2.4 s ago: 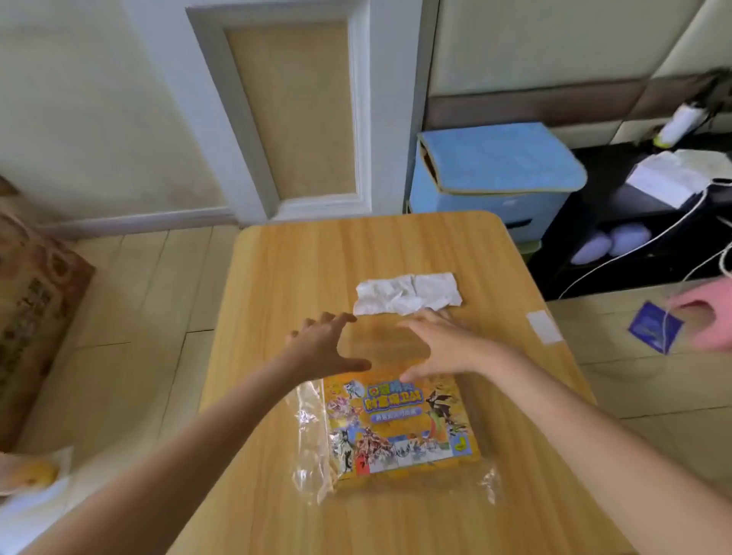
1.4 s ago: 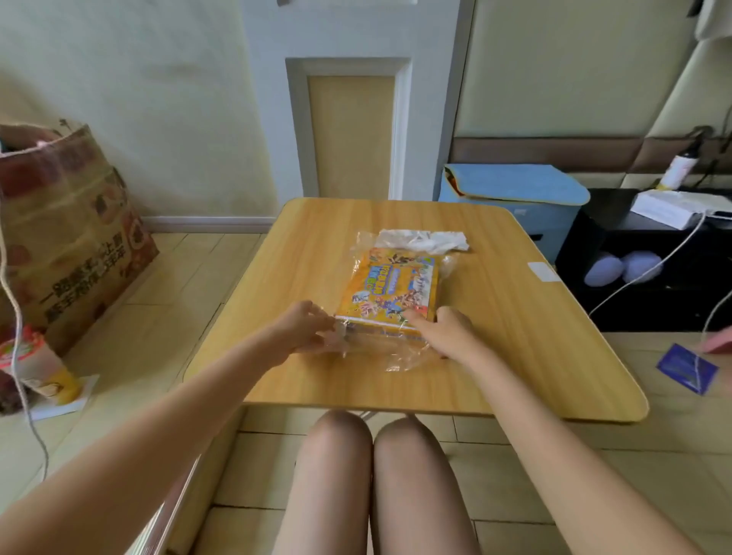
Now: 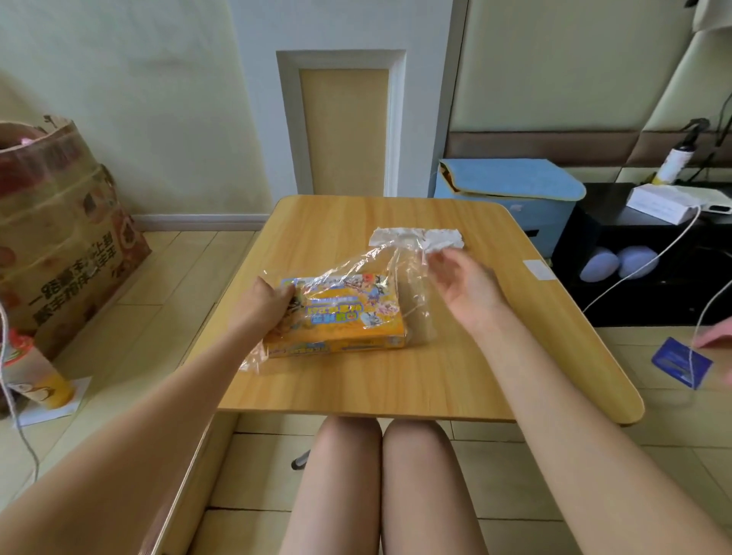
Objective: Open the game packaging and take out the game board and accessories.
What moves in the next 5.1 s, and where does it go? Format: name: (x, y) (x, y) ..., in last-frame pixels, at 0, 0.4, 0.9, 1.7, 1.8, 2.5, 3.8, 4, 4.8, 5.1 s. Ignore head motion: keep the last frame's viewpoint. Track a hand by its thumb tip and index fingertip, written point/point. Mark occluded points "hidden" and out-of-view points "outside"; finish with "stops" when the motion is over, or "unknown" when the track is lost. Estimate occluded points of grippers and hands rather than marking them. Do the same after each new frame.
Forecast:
yellow game box: (339, 311) (338, 302) (386, 211) (412, 210) (411, 210) (390, 203) (356, 197) (354, 200) (306, 189) (298, 185)
clear plastic bag: (343, 307) (338, 301) (290, 222) (321, 215) (318, 220) (326, 183) stops
colorful folding game board: hidden hidden hidden hidden hidden hidden hidden (419, 195) (426, 191) (425, 223)
clear plastic tray with game pieces: hidden hidden hidden hidden hidden hidden hidden (427, 208) (425, 208) (425, 245)
left hand: (289, 284)/(267, 294) (299, 257)/(275, 284) (222, 228)/(219, 232) (284, 222)/(272, 225) (288, 220)/(272, 224) (360, 198)/(343, 186) (308, 185)/(316, 175) (305, 187)/(313, 178) (259, 178)/(267, 180) (246, 183)/(246, 185)
right hand: (430, 256)/(430, 253) (369, 297)/(388, 290) (430, 203)/(439, 203) (455, 219)/(461, 219) (453, 219)/(458, 219) (437, 206)/(431, 210) (409, 197)/(410, 206) (429, 193)/(436, 206) (455, 189)/(469, 191) (443, 225)/(457, 218)

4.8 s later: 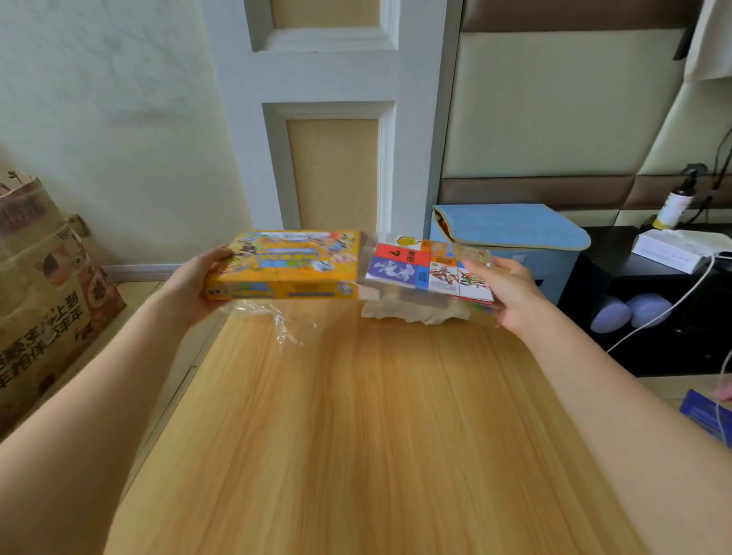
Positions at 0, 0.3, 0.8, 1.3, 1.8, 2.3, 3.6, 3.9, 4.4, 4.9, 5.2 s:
yellow game box: (286, 263) (278, 257) (298, 271) (298, 292) (307, 276) (307, 277) (299, 290) stops
crumpled white tissue: (414, 312) (414, 312) (414, 312) (414, 312) (414, 312) (402, 260) (393, 275) stops
colorful folding game board: (429, 270) (429, 309) (408, 366) (387, 362) (387, 362) (387, 362) (399, 357) (352, 325) (353, 313) (376, 325) (378, 312)
clear plastic tray with game pieces: (429, 295) (431, 341) (416, 396) (407, 406) (407, 406) (407, 406) (407, 406) (407, 406) (469, 349) (471, 299) (501, 324)
folded white paper: hidden hidden hidden hidden hidden hidden (435, 404) (435, 404) (456, 337) (458, 286) (503, 316)
stack of pink play money: hidden hidden hidden hidden hidden hidden (408, 417) (408, 417) (440, 347) (457, 295) hidden
left hand: (231, 251)/(241, 252) (216, 257)/(217, 256) (237, 277)/(229, 266) (262, 302)/(246, 292) (280, 270)/(269, 249) (334, 285)/(334, 271) (374, 357)/(364, 325) (311, 310)/(312, 309) (314, 311)/(316, 304) (337, 313)/(341, 312) (342, 313)/(340, 301)
right hand: (461, 262)/(475, 260) (449, 304)/(463, 291) (429, 354)/(452, 335) (337, 286)/(334, 274) (322, 290)/(318, 272) (434, 250)/(427, 245) (428, 327)/(435, 303) (411, 362)/(408, 338) (437, 364)/(443, 315) (451, 303)/(462, 269) (425, 307)/(431, 299)

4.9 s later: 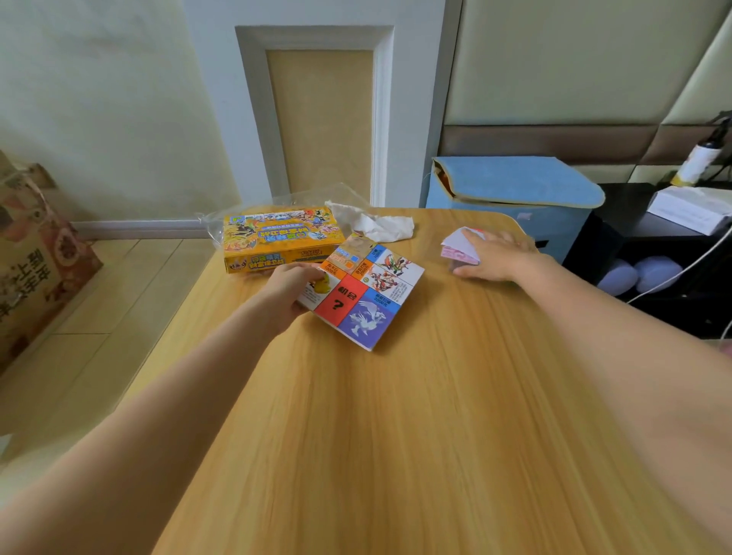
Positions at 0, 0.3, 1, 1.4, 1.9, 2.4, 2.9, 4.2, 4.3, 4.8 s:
colorful folding game board: (363, 288) (366, 274) (374, 308) (326, 284) (324, 193) (305, 130) (291, 279) (408, 332) (371, 346) (346, 378)
clear plastic tray with game pieces: (475, 259) (494, 269) stops
folded white paper: (462, 241) (496, 255) stops
left hand: (320, 275)/(324, 273) (325, 275)/(324, 260) (375, 308)/(363, 268) (308, 219)/(321, 235) (290, 207)/(270, 217) (274, 174)/(269, 182) (293, 209)/(296, 221) (275, 247)/(233, 155) (325, 322)/(332, 224) (331, 375)/(339, 320)
right hand: (450, 264)/(463, 226) (420, 268)/(427, 259) (394, 217)/(400, 197) (365, 262)/(399, 210) (424, 224)/(418, 238) (424, 130)/(417, 173) (327, 248)/(334, 223) (426, 196)/(419, 177) (384, 212)/(370, 189) (380, 353)/(388, 298)

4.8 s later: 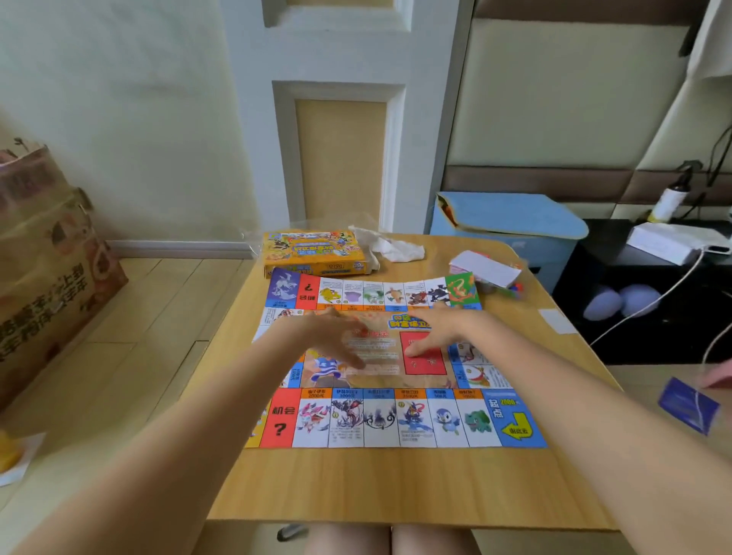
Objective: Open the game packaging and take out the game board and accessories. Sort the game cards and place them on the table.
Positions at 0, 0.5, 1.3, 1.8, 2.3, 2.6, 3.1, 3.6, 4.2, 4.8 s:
colorful folding game board: (383, 357) (372, 342) (354, 353) (338, 352) stops
folded white paper: (485, 268) (485, 268) (485, 263) (487, 269) (489, 270) (492, 273) (485, 272) (481, 273) (481, 239) (488, 250)
stack of red cards: hidden hidden hidden hidden (491, 261) (496, 264) hidden hidden (469, 269) (469, 269)
left hand: (361, 366)/(365, 323) (394, 330)/(391, 289) (406, 357)/(413, 310) (445, 327)/(445, 283) (445, 349)/(446, 305) (445, 350)/(445, 306) (447, 349)/(444, 307) (437, 272)/(435, 272) (458, 280)/(449, 283) (450, 258)/(452, 263)
right hand: (401, 350)/(406, 306) (393, 333)/(398, 298) (500, 283)/(491, 274) (479, 302)/(492, 266) (480, 305)/(495, 251) (493, 308)/(501, 254) (492, 308)/(484, 257) (480, 292)/(481, 257) (490, 253)/(489, 230) (478, 253)/(474, 250)

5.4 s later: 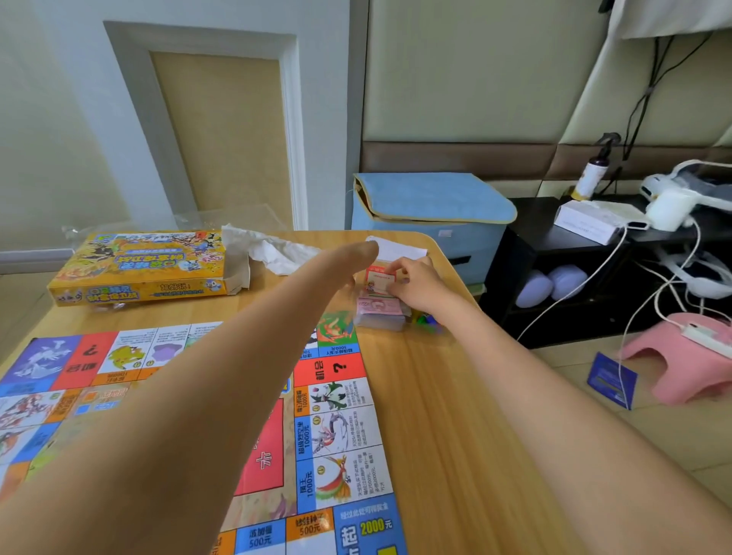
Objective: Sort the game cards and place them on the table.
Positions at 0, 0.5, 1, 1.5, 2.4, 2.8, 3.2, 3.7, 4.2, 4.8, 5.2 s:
stack of red cards: (381, 279) (379, 281) (381, 275) (386, 240) (401, 311) (420, 379) stops
left hand: (380, 249)/(366, 259) (379, 235)/(365, 243) (379, 253)/(372, 258) (378, 234)/(372, 232) (398, 303)/(419, 325) (360, 441)/(363, 355) (343, 294)/(345, 292) (359, 282)/(361, 293) (383, 269)/(362, 271) (381, 268)/(370, 272) (397, 268)/(373, 271)
right hand: (386, 279)/(384, 268) (387, 276)/(383, 270) (385, 280)/(384, 266) (375, 253)/(388, 234) (392, 358)/(402, 318) (423, 413)/(414, 371) (399, 310)/(404, 302) (397, 299)/(396, 292) (394, 301)/(394, 301) stops

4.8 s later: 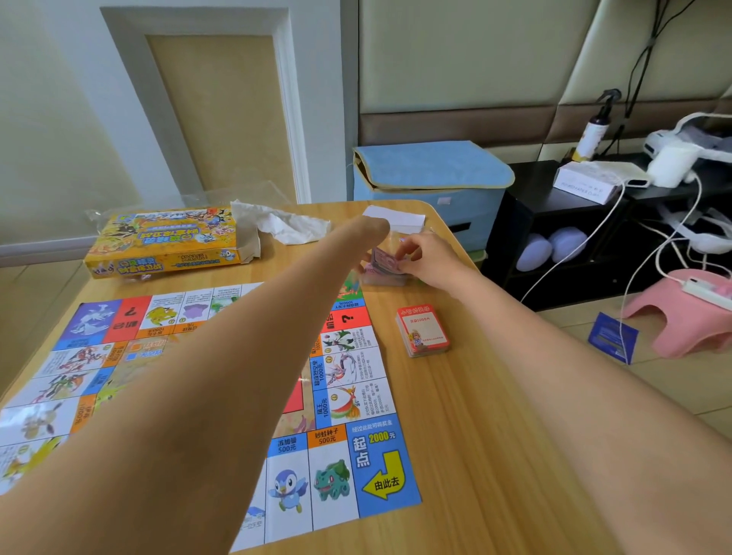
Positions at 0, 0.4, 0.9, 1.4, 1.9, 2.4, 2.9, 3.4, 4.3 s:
stack of pink play money: (384, 264) (386, 264) (387, 262) (384, 268) (383, 264) (385, 265) (401, 244) (444, 279) (476, 324)
left hand: (379, 229)/(370, 235) (394, 229)/(373, 235) (384, 241)/(380, 248) (390, 252)/(373, 250) (383, 248)/(373, 253) (371, 256)/(367, 242) (386, 244)/(388, 224) (436, 306)/(436, 273) (404, 272)/(407, 253)
right hand: (391, 259)/(394, 256) (391, 260)/(393, 258) (393, 259)/(394, 255) (393, 262)/(394, 258) (391, 262)/(392, 259) (393, 256)/(392, 253) (395, 275)/(400, 241) (449, 312)/(435, 277) (454, 285)/(454, 272)

